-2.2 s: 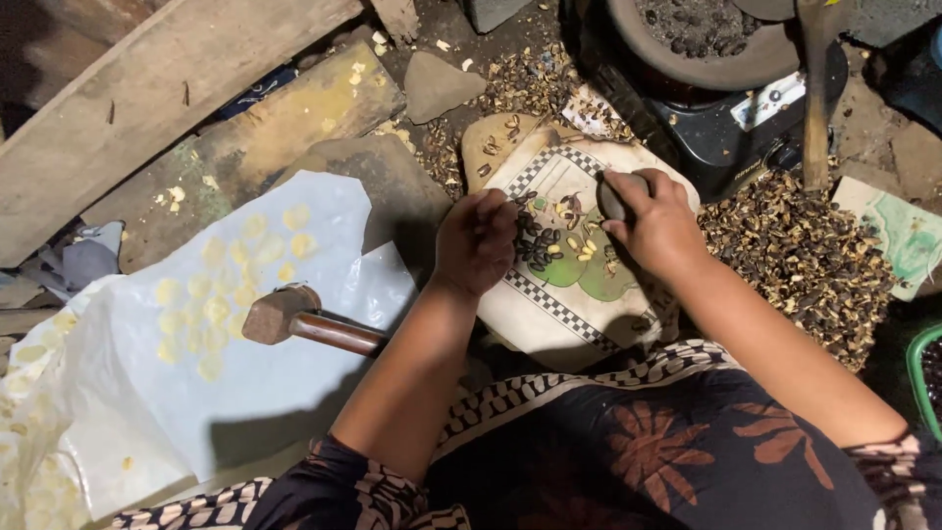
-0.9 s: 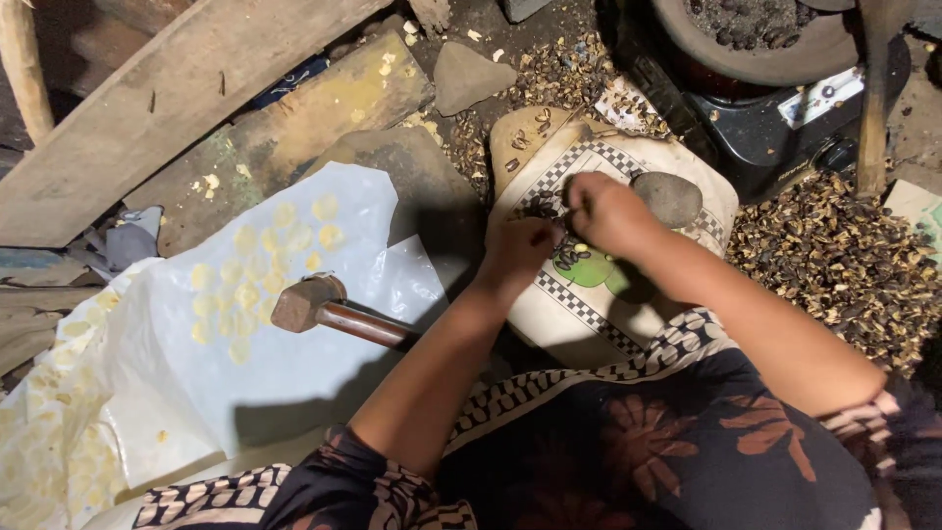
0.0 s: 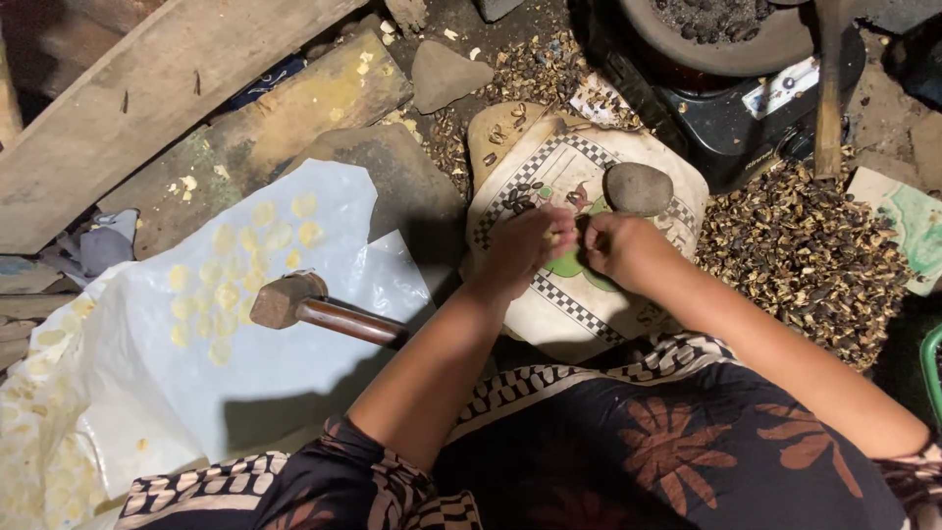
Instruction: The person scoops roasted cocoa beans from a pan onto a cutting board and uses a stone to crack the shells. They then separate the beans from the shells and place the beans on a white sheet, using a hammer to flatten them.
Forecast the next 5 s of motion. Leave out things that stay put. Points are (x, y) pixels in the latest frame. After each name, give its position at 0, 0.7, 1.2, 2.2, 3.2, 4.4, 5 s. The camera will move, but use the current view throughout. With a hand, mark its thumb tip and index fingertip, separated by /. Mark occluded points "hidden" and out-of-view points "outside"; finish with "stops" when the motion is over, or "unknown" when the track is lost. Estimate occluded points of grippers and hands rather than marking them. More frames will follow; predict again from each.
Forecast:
square-headed hammer: (312, 306) (312, 306) (312, 306) (277, 309) (318, 198) (302, 166) (290, 164)
handful of pale shelled beans: (553, 233) (531, 218) (533, 213) (194, 288) hidden (153, 311) (153, 311)
left hand: (550, 201)/(565, 212) (554, 209)/(561, 223) (575, 216)/(560, 216) (245, 262)/(242, 250) (259, 258)/(233, 242) (304, 208)/(287, 185) (265, 235)/(260, 232)
right hand: (591, 265)/(589, 249) (598, 270)/(595, 254) (630, 242)/(622, 234) (294, 332)/(315, 303) (327, 227)/(357, 208) (309, 191)/(338, 176) (296, 201)/(331, 184)

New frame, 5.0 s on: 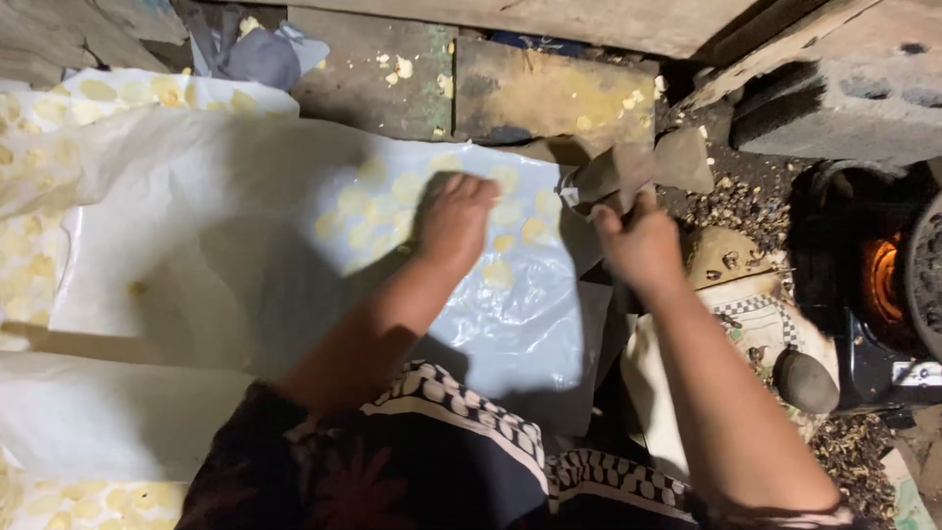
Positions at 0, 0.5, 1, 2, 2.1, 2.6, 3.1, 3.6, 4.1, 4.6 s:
square-headed hammer: (614, 181) (550, 168) (551, 184) (718, 238) (621, 236) (620, 237) (603, 264) (596, 255) (576, 274) (576, 272)
left hand: (494, 203)/(492, 197) (457, 188)/(463, 169) (453, 254)/(444, 216) (581, 226)/(578, 229) (541, 217)/(546, 211) (458, 238)/(465, 234) (538, 248)/(551, 226) (491, 256)/(495, 250) (518, 256)/(524, 226) (435, 250)/(440, 240)
right hand: (589, 214)/(617, 218) (544, 200)/(571, 198) (540, 216)/(571, 220) (667, 253)/(679, 266) (598, 259)/(628, 269) (603, 260)/(634, 255) (588, 282)/(619, 290) (575, 278)/(606, 284) (564, 291)/(595, 291) (562, 294)/(593, 297)

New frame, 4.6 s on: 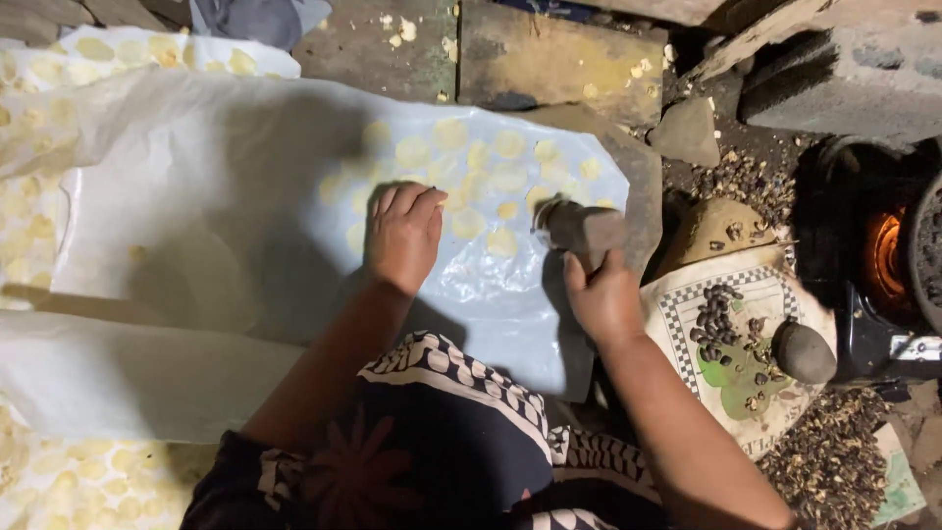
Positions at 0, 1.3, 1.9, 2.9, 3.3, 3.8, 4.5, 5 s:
square-headed hammer: (584, 236) (555, 252) (538, 285) (493, 199) (538, 178) (432, 213) (473, 170) (373, 187)
white plastic sheet: (331, 213) (340, 203) (319, 195) stops
left hand: (442, 211)/(448, 201) (487, 206)/(468, 156) (427, 230)/(428, 221) (417, 246)/(414, 232) (429, 236)/(419, 230) (382, 261)/(382, 250) (385, 232)/(347, 193) (329, 249)/(319, 216)
right hand: (570, 258)/(601, 262) (541, 280)/(575, 289) (526, 309)/(553, 292) (492, 243)/(527, 241) (516, 226)/(536, 239) (452, 249)/(482, 241) (457, 240)/(449, 253) (394, 228)/(438, 225)

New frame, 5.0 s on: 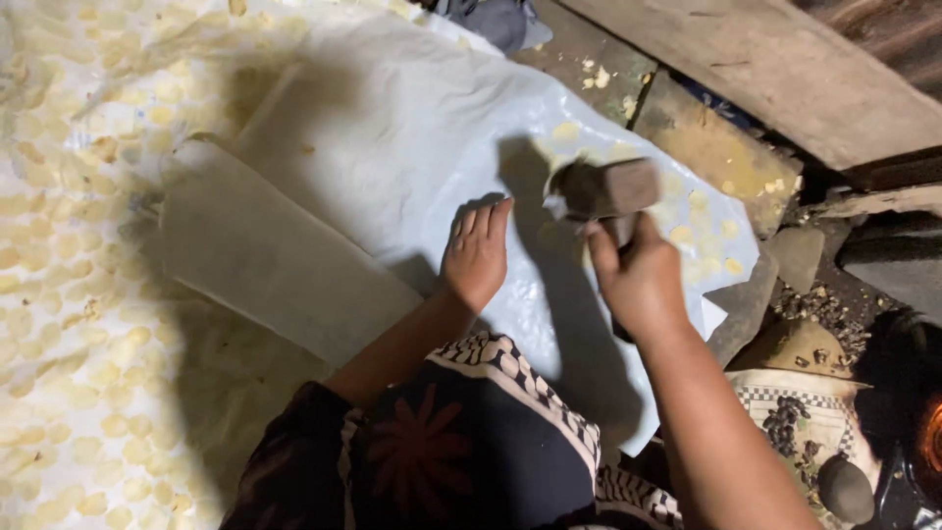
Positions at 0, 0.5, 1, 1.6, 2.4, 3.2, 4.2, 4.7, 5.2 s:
square-headed hammer: (606, 197) (580, 190) (608, 358) (657, 312) (668, 321) stops
white plastic sheet: (464, 169) (464, 169) (484, 187) (503, 163) stops
left hand: (499, 230)/(508, 201) (494, 230)/(505, 202) (535, 265)/(528, 208) (563, 226)/(537, 153) (700, 479)/(752, 467) (606, 443)/(640, 379) (620, 445)/(644, 379) (746, 470)/(781, 451) (763, 474)/(830, 463)
right hand: (585, 235)/(613, 248) (567, 234)/(590, 235) (594, 373)/(616, 378) (662, 356)/(680, 349) outside outside outside outside outside/(810, 518)

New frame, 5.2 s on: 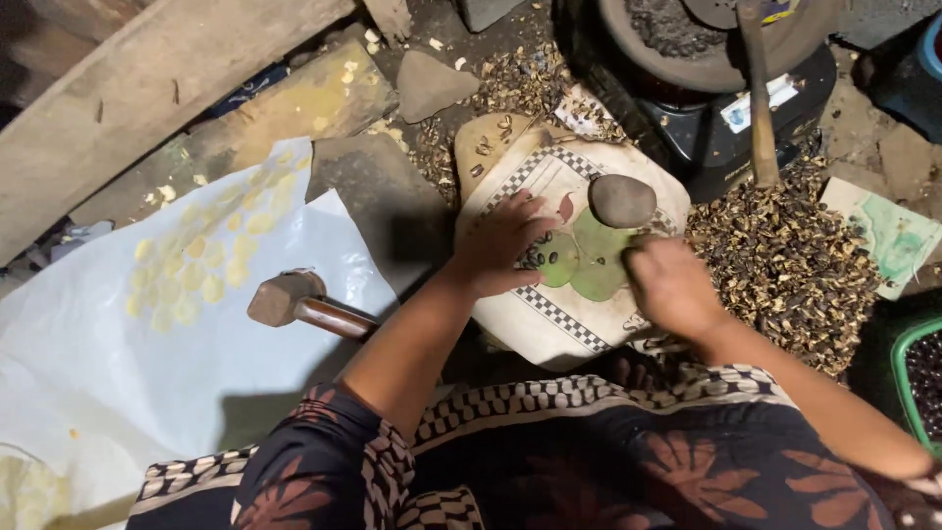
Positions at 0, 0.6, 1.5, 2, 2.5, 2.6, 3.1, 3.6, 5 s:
round grey stone: (621, 200) (624, 226) (625, 229) (598, 224) (604, 173) (622, 182) (561, 219) (584, 218) (562, 204)
left hand: (542, 277)/(554, 218) (589, 252)/(573, 225) (572, 234)/(567, 226) (545, 227)/(555, 213) (543, 227)/(546, 212) (548, 227)/(550, 213) (544, 231)/(545, 204) (553, 227)/(545, 213) (534, 216)/(530, 204)
right hand: (631, 272)/(626, 251) (613, 248)/(631, 205) (610, 252)/(624, 214) (589, 241)/(600, 206) (594, 184)/(614, 156) (606, 184)/(633, 162) (558, 236)/(564, 201) (576, 240)/(584, 204) (558, 226)/(560, 190)

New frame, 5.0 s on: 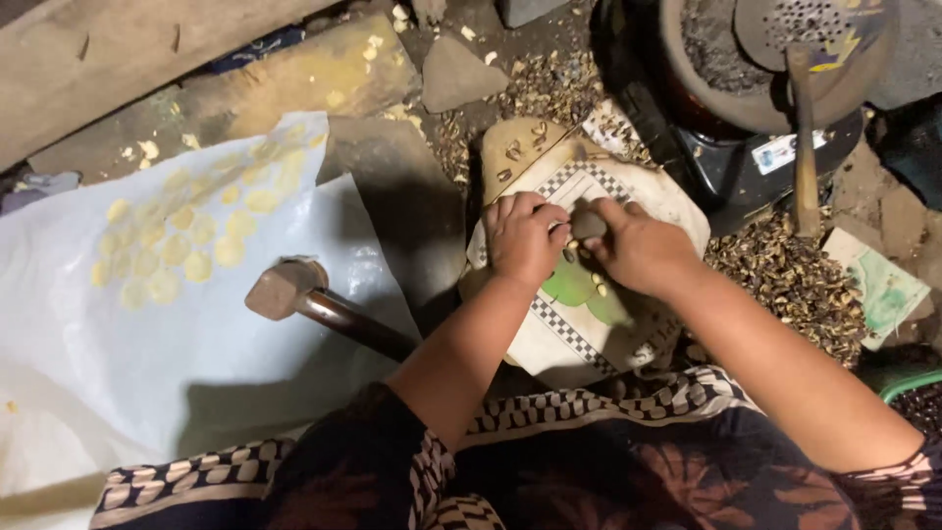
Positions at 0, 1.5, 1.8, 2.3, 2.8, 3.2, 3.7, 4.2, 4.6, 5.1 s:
round grey stone: (590, 222) (574, 214) (580, 207) (576, 202) (681, 260) (633, 269) (659, 262) (736, 292) stops
left hand: (560, 230)/(559, 218) (547, 227)/(547, 214) (552, 226)/(554, 203) (560, 239)/(556, 230) (606, 261)/(605, 255) (611, 265)/(610, 242) (624, 312)/(613, 235) (619, 214)/(633, 206) (625, 213)/(626, 207) (566, 209)/(584, 206)
right hand: (591, 247)/(596, 209) (581, 248)/(587, 214) (582, 237)/(589, 198) (573, 226)/(585, 193) (674, 278)/(694, 244) (635, 289)/(646, 251) (649, 284)/(670, 255) (628, 269)/(636, 261) (660, 262)/(655, 252) (603, 289)/(606, 278)

